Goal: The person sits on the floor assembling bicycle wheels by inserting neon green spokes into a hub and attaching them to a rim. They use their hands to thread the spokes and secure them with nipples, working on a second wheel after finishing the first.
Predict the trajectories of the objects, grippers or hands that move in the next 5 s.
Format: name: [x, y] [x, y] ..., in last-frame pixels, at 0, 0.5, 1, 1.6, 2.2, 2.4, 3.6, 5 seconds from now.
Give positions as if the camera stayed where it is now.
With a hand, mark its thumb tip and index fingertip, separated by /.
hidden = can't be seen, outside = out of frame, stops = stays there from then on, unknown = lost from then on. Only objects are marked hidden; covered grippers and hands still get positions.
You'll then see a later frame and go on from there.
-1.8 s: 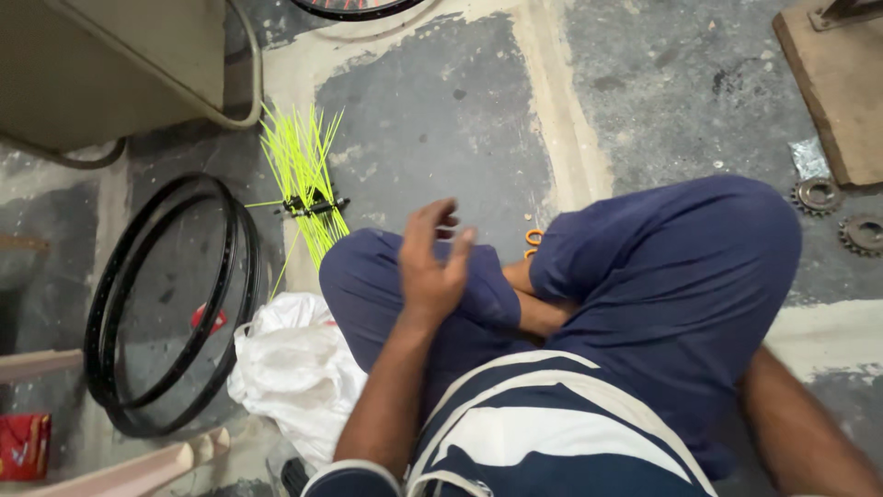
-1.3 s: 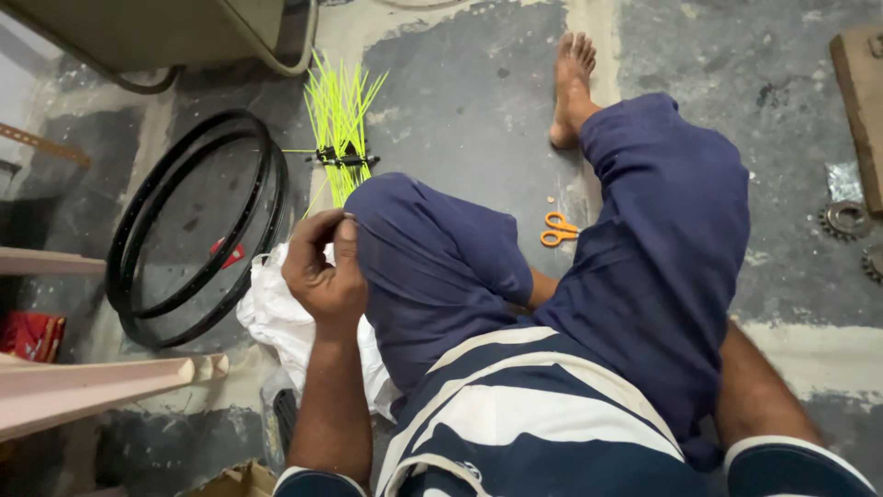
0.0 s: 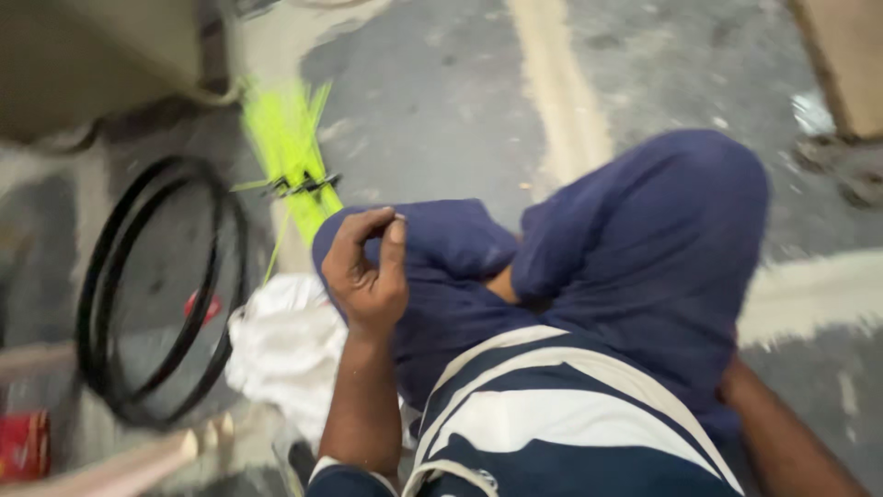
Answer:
black bicycle rim: [149, 279] [149, 279] [149, 279] [75, 297] [3, 338] outside outside outside
left hand: [394, 220]/[386, 211] [365, 211]/[357, 204] [263, 217]/[246, 221] [185, 231]/[149, 244] [18, 299]/[19, 328] outside [36, 32]/[79, 47] [340, 7]/[353, 13]
right hand: [665, 269]/[669, 264] [654, 228]/[658, 226] [487, 153]/[493, 139] [486, 154]/[481, 127] [467, 175]/[459, 147] [466, 180]/[457, 154] [434, 221]/[413, 186] [409, 205]/[409, 180]

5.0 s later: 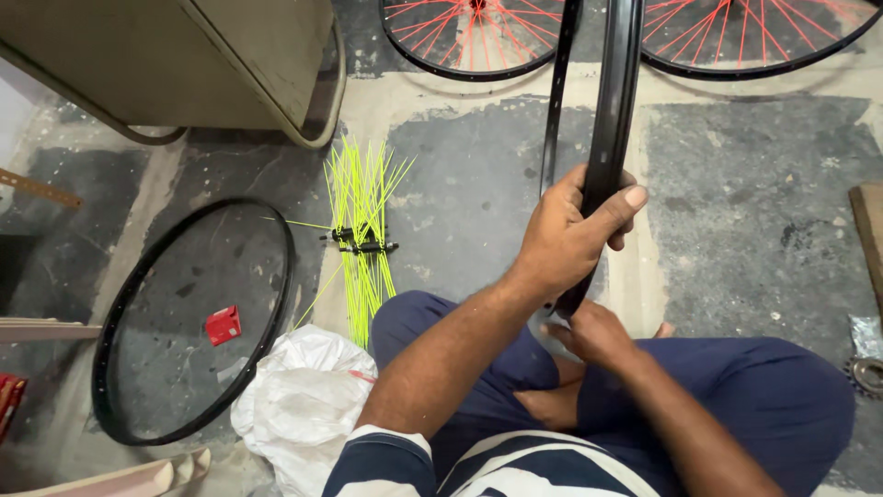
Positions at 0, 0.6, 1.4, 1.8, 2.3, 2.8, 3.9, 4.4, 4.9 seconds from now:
black bicycle rim: [586, 131] [659, 148] [575, 198] [591, 193] [597, 204] [594, 217] stops
black hub with neon green spokes: [368, 247] [368, 247] [368, 247] [385, 209] [386, 238] [366, 230] [583, 158] [671, 269] [686, 252]
left hand: [640, 193]/[633, 192] [670, 263]/[661, 269] [558, 320]/[554, 307] [416, 211]/[377, 197] [390, 227]/[362, 199] [375, 223]/[347, 214] outside [708, 182]/[711, 90] [674, 142]/[642, 123]
right hand: [540, 329]/[546, 305] [827, 206]/[817, 194] [671, 276]/[717, 277] [631, 274]/[662, 253] [610, 279]/[635, 254] [602, 273]/[624, 248] [645, 255]/[660, 229] [831, 77]/outside [659, 194]/[670, 185]

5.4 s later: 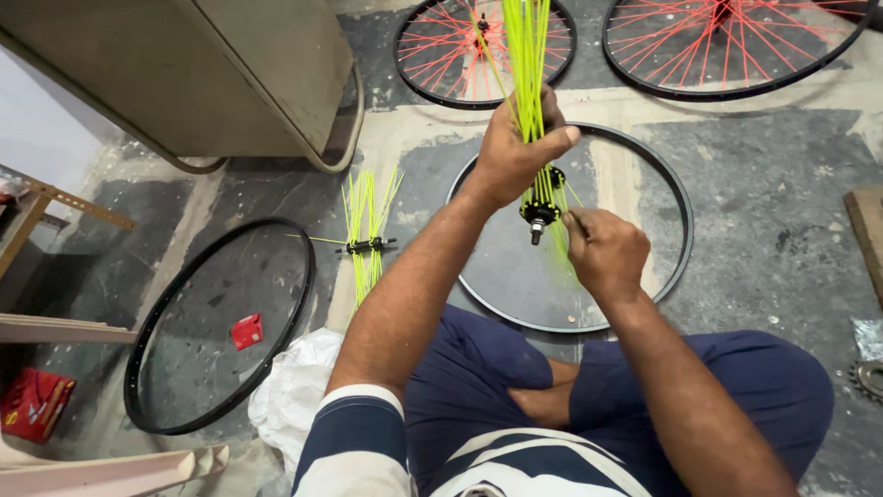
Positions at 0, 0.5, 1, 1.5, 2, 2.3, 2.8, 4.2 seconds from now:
black hub with neon green spokes: [542, 202] [540, 205] [566, 245] [554, 235] [549, 226] [544, 214] [535, 231] [532, 234]
left hand: [577, 136]/[553, 117] [577, 142]/[555, 127] [589, 127]/[576, 134] [618, 55]/[603, 57] [571, 55]/[582, 78] [464, 64]/[517, 80] [601, 108]/[612, 106] [528, 183]/[527, 186]
right hand: [568, 216]/[571, 213] [564, 216]/[563, 211] [600, 161]/[632, 137] [616, 230]/[540, 221] [579, 259]/[576, 249] [580, 255]/[582, 245] [616, 190]/[612, 193] [534, 312]/[545, 315]

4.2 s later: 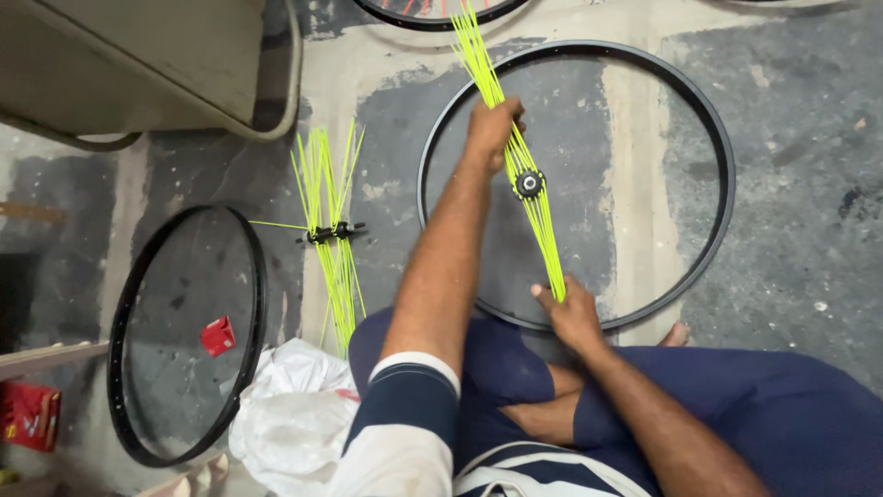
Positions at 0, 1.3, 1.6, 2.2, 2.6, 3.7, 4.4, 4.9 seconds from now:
black hub with neon green spokes: [528, 184] [557, 176] [563, 184] [573, 190] [568, 191] [545, 191] [551, 187] [558, 188]
left hand: [519, 106]/[518, 111] [559, 256]/[560, 241] [563, 263]/[563, 252] [554, 260]/[556, 243] [545, 258]/[543, 248] [548, 255]/[542, 246] [574, 268]/[565, 257] [563, 252]/[555, 244]
right hand: [534, 288]/[548, 285] [574, 263]/[576, 259] [566, 212]/[564, 214] [568, 217]/[563, 215] [591, 214]/[593, 200] [545, 188]/[546, 175] [553, 173]/[566, 160] [574, 211]/[575, 200]

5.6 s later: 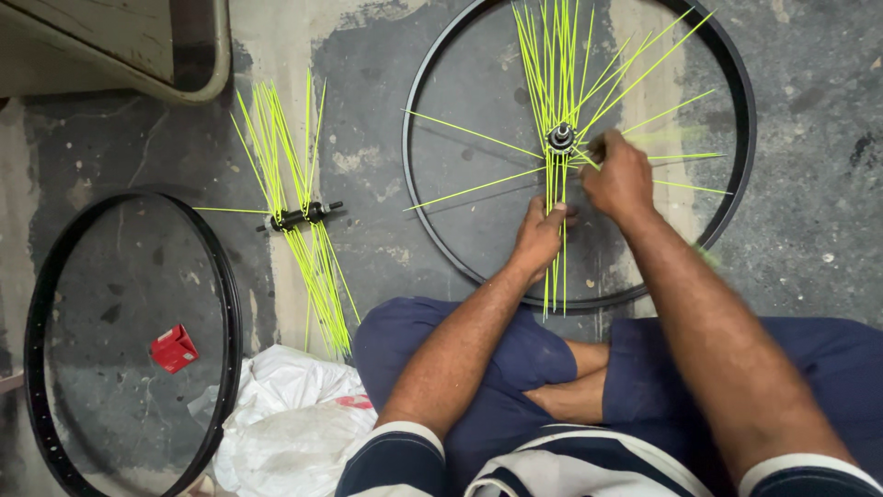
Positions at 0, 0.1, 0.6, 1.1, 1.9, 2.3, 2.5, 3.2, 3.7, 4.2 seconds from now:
black bicycle rim: [579, 141] [579, 141] [579, 141] [579, 141] [579, 141] [570, 129] [589, 107] [616, 53] [529, 71] [602, 87]
black hub with neon green spokes: [560, 139] [560, 138] [568, 134] [562, 128] [559, 121] [552, 118] [551, 114] [541, 116] [550, 115] [542, 114]
left hand: [562, 204]/[561, 198] [563, 205]/[560, 197] [557, 203]/[556, 187] [555, 196]/[557, 189] [573, 202]/[567, 209] [569, 203]/[556, 186] [568, 200]/[555, 182] [574, 192]/[558, 175] [579, 198]/[560, 176] [580, 195]/[558, 178]
right hand: [587, 167]/[594, 147] [569, 179]/[576, 160] [567, 181]/[569, 166] [566, 228]/[585, 207] [606, 251]/[608, 238] [701, 214]/[722, 211] [733, 168]/[747, 164] [797, 149]/[796, 164] [735, 154]/[736, 176] [834, 167]/[825, 173]

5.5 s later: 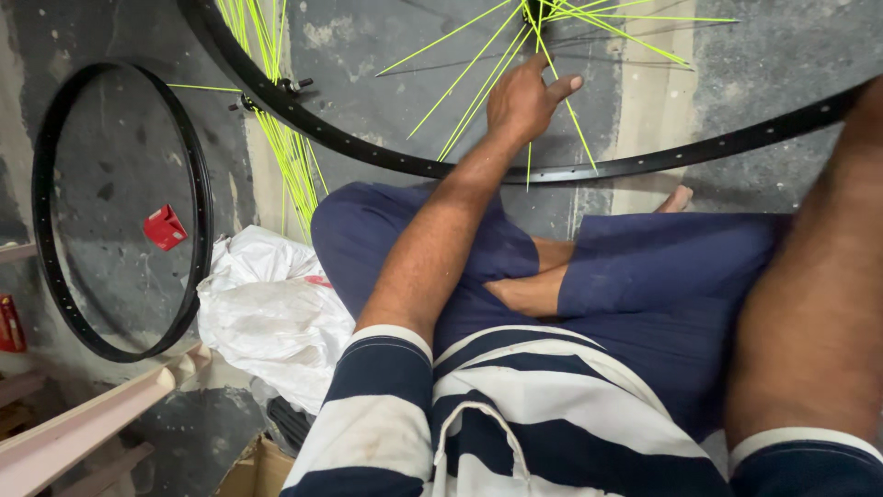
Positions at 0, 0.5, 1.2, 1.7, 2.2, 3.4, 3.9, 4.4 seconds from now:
black bicycle rim: [538, 21] [554, 19] [578, 17] [605, 62] [607, 70] [604, 41] [597, 47] [598, 46]
left hand: [578, 82]/[544, 56] [577, 88]/[542, 64] [564, 90]/[533, 68] [569, 84]/[535, 57] [569, 88]/[535, 70] [579, 104]/[551, 74] [582, 104]/[554, 76] [587, 113]/[559, 86]

